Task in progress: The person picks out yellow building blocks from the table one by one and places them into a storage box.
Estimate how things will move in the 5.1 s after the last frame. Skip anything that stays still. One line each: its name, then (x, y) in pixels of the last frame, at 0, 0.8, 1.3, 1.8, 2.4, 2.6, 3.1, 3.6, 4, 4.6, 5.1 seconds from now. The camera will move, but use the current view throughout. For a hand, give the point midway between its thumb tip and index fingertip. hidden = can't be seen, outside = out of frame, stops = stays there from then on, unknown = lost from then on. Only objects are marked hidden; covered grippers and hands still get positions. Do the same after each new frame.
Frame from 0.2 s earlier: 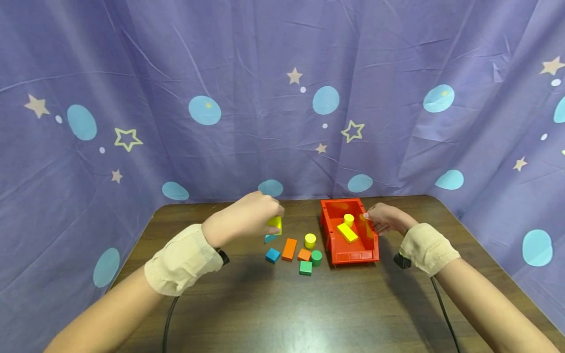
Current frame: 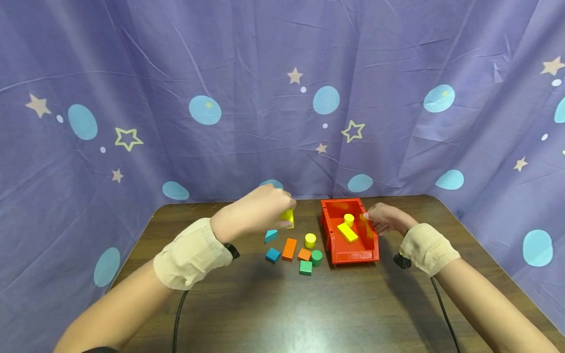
yellow cube block: (288, 218) (339, 196) (358, 190) (362, 191) (353, 200) (347, 203) (346, 206) hidden hidden hidden hidden
left hand: (280, 223) (331, 199) (353, 195) (357, 192) (351, 194) (344, 197) (344, 200) (349, 193) (347, 197) (347, 202) (344, 208)

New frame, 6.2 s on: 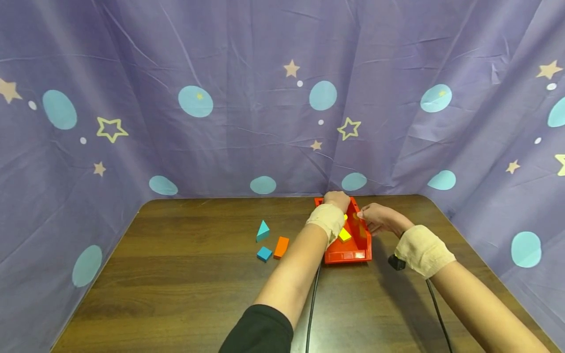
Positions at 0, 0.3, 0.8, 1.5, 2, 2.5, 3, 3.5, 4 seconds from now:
left hand: (337, 207) (338, 208) (336, 208) (335, 187) (327, 181) (327, 183) (313, 200) (303, 218) (302, 233)

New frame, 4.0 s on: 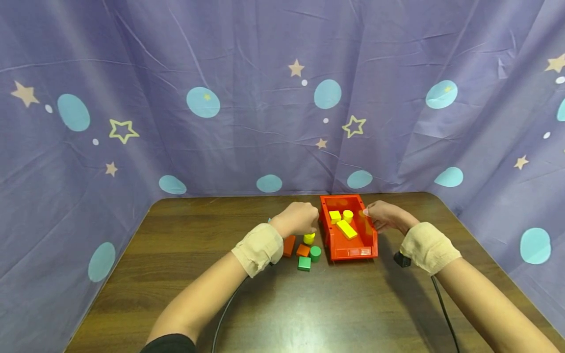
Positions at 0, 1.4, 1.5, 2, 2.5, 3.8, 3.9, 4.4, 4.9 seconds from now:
yellow cylinder block: (309, 237) (312, 237) (312, 237) (315, 229) (326, 212) (342, 207) (344, 207) hidden hidden
left hand: (308, 230) (303, 235) (303, 235) (307, 228) (318, 212) (339, 200) (341, 199) (353, 200) (358, 207)

